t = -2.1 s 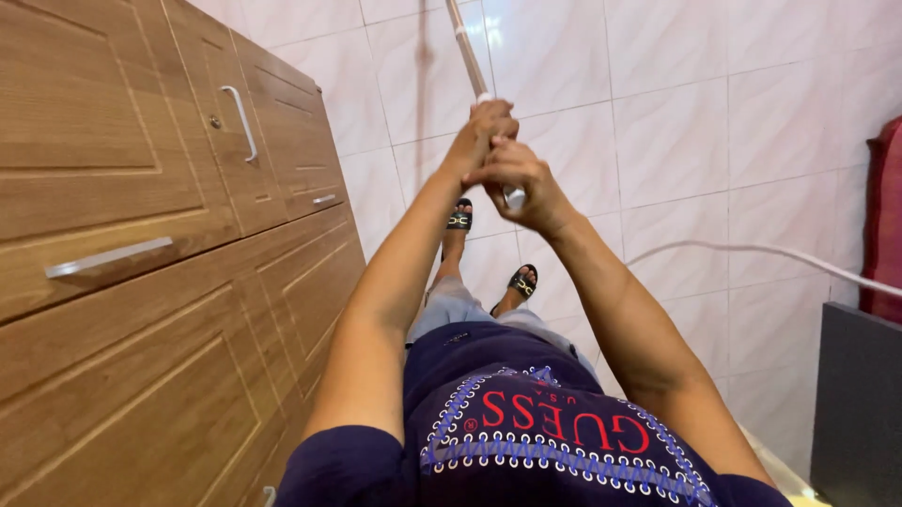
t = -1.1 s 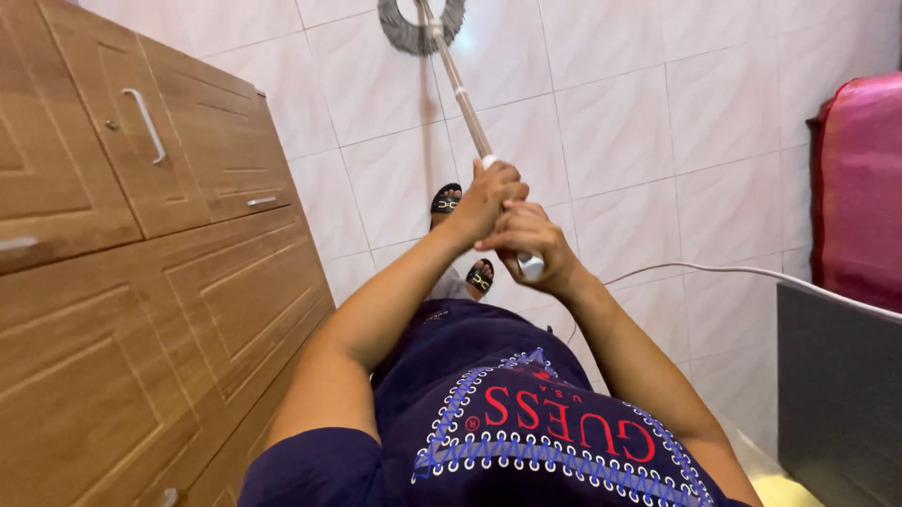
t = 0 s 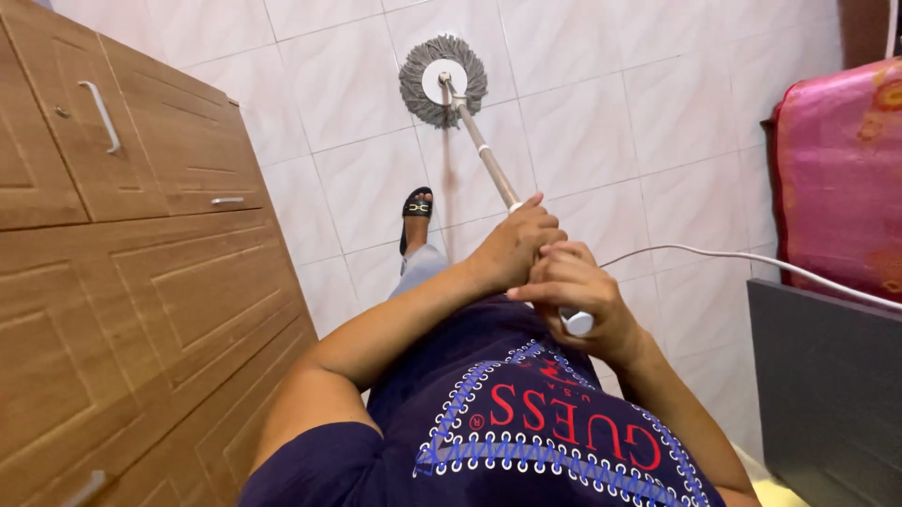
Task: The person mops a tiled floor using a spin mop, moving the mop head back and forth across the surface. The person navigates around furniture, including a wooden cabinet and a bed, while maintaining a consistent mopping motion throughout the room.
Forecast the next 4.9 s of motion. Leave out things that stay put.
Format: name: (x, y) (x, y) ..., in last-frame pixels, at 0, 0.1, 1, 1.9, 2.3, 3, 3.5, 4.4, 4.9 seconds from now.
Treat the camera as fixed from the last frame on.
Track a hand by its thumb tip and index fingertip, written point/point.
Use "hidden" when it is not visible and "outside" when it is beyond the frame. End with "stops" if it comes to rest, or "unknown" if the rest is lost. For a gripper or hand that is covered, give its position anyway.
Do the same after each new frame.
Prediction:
spin mop with gray head and metal handle: (483, 149) (500, 162) outside (665, 118) (692, 48) outside outside outside outside
left hand: (567, 249)/(552, 247) (572, 264)/(562, 261) (543, 43)/(529, 53) (708, 222)/(683, 232) (717, 140)/(712, 172) outside/(633, 4) (808, 97)/(781, 82) (719, 50)/(720, 42) (731, 22)/(721, 50)
right hand: (529, 293)/(512, 297) (538, 308)/(522, 312) (531, 42)/(509, 21) (709, 244)/(714, 233) (729, 171)/(724, 167) outside (823, 84)/(834, 47) (780, 4)/(765, 16) (763, 30)/(762, 25)

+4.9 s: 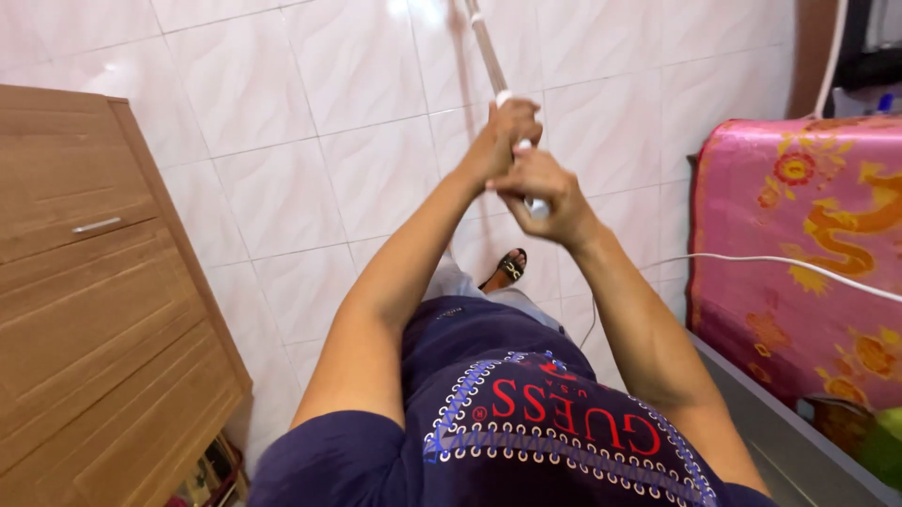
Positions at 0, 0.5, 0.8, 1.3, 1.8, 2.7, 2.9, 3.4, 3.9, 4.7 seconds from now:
spin mop with gray head and metal handle: (476, 20) (611, 232) (642, 206) outside (749, 127) (662, 162) (631, 80) (705, 188) (811, 334) (820, 84)
left hand: (530, 132)/(534, 150) (672, 350)/(654, 330) (700, 302)/(681, 326) (625, 85)/(604, 96) (837, 258)/(846, 238) (704, 257)/(676, 249) (662, 177)/(645, 176) (743, 264)/(711, 253) (835, 416)/(797, 393) (801, 128)/(790, 139)
right hand: (497, 188)/(490, 187) (645, 409)/(653, 380) (652, 350)/(644, 343) (620, 109)/(620, 121) (856, 403)/(827, 345) (699, 332)/(687, 333) (654, 241)/(647, 244) (752, 351)/(741, 352) outside (874, 178)/(850, 185)

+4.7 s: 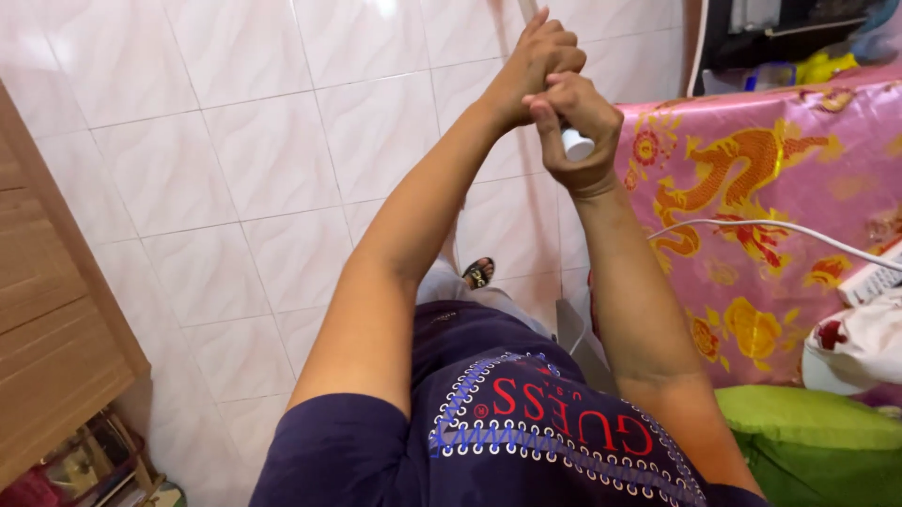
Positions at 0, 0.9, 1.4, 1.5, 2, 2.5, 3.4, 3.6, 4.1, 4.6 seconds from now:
spin mop with gray head and metal handle: (527, 7) (615, 212) outside outside (690, 196) (701, 139) (660, 90) (614, 212) (617, 164) (678, 21)
left hand: (570, 74)/(560, 86) (660, 328)/(639, 311) (647, 91)/(623, 100) (643, 82)/(625, 92) (714, 333)/(693, 314) (719, 276)/(698, 270) (628, 241)/(611, 227) (572, 344)/(558, 327) (558, 297)/(540, 286) (590, 168)/(576, 154)
right hand: (540, 100)/(529, 112) (625, 396)/(615, 393) (614, 118)/(611, 133) (628, 106)/(619, 119) (694, 382)/(689, 392) (706, 316)/(696, 318) (597, 243)/(593, 259) (532, 365)/(533, 380) (495, 300)/(497, 297) (544, 125)/(544, 123)

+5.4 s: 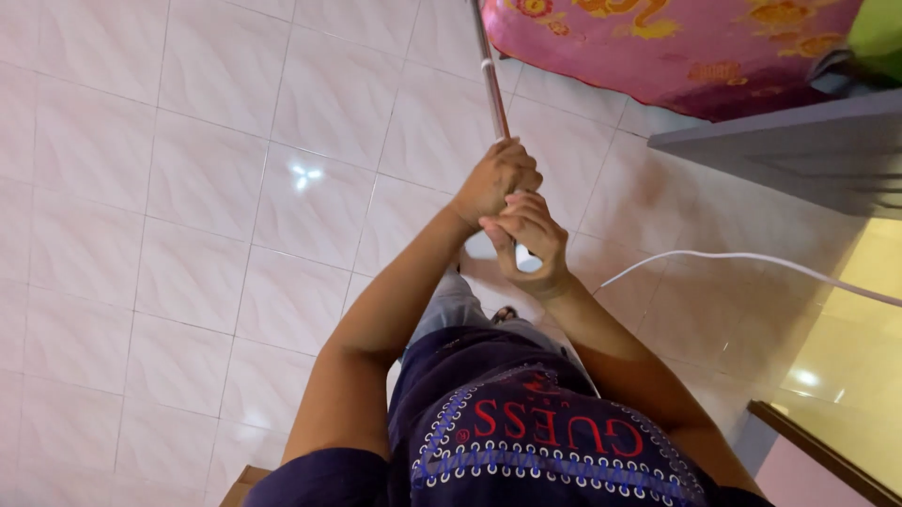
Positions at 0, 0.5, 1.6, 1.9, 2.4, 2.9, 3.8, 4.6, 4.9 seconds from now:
spin mop with gray head and metal handle: (488, 63) (562, 386) (548, 275) (650, 404) (620, 356) (537, 260) (657, 356) (604, 368) (758, 447)
left hand: (542, 193)/(523, 193) (638, 469)/(616, 463) (609, 333)/(594, 329) (731, 444)/(719, 433) (705, 398)/(684, 388) (594, 277)/(582, 284) (771, 363)/(752, 356) (712, 347)/(700, 352) (881, 400)/(861, 399)
right hand: (486, 223)/(484, 223) outside (594, 412)/(595, 411) outside (711, 499)/(705, 492) (608, 366)/(608, 369) (836, 494)/(823, 481) (756, 465)/(756, 458) outside

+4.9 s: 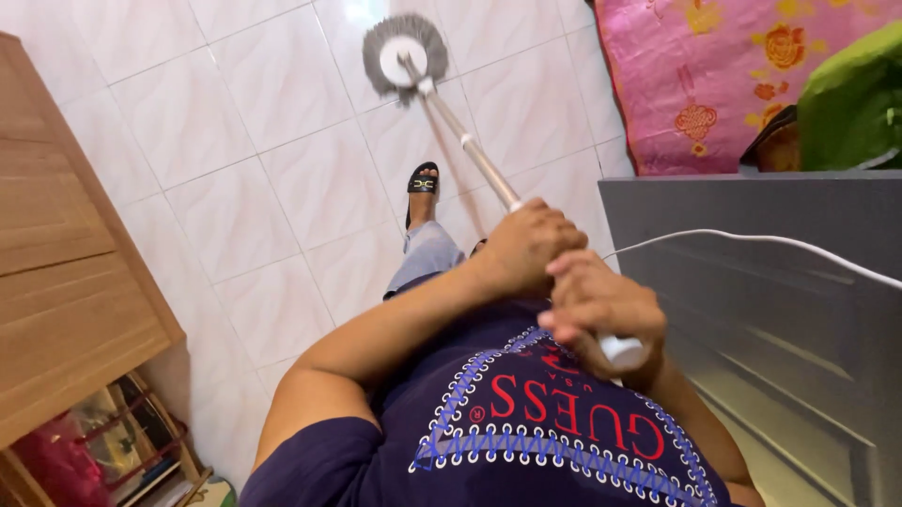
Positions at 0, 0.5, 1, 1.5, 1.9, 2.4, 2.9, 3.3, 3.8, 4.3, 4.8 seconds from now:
spin mop with gray head and metal handle: (467, 141) (411, 57) outside (346, 97) (382, 210) (257, 56) (197, 4) (242, 170) (277, 263) (155, 109) (88, 64)
left hand: (582, 262)/(569, 256) (524, 170)/(514, 169) (393, 59)/(390, 64) (464, 206)/(450, 209) (508, 301)/(498, 298) (395, 151)/(389, 157) (324, 132)/(322, 128) (382, 260)/(371, 260) (419, 337)/(411, 330) (303, 191)/(295, 196) (237, 170)/(231, 175)
right hand: (547, 339)/(539, 328) (468, 196)/(475, 214) (335, 49)/(340, 62) (389, 263)/(394, 261) (437, 402)/(432, 392) (292, 193)/(296, 194) (215, 141)/(224, 152) (276, 333)/(276, 328) (310, 443)/(311, 436) (171, 248)/(175, 246) (98, 217)/(106, 218)

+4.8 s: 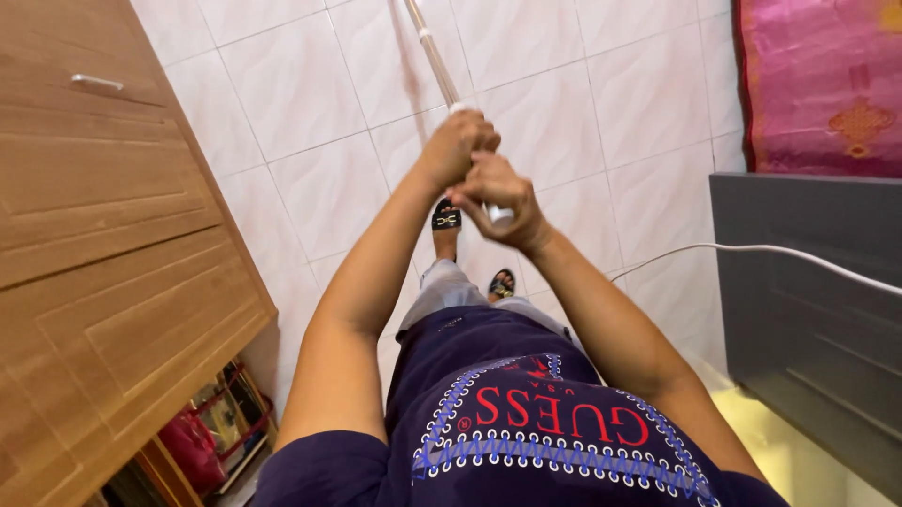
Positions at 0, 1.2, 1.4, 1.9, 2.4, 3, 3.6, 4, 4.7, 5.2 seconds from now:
spin mop with gray head and metal handle: (424, 34) (435, 235) (371, 158) (301, 114) (372, 320) (318, 290) (188, 135) (231, 265) (251, 380) (121, 200)
left hand: (499, 152)/(486, 157) (540, 296)/(525, 293) (478, 231)/(467, 231) (397, 201)/(389, 208) (481, 371)/(471, 367) (442, 330)/(432, 327) (311, 213)/(301, 219) (352, 317)/(342, 321) (380, 416)/(376, 410) (270, 247)/(269, 249)
right hand: (447, 199)/(448, 200) (497, 398)/(495, 391) (415, 309)/(419, 306) (324, 273)/(329, 270) (424, 492)/(423, 482) (360, 449)/(361, 442) (211, 287)/(216, 287) (262, 421)/(269, 413) outside (139, 345)/(149, 342)

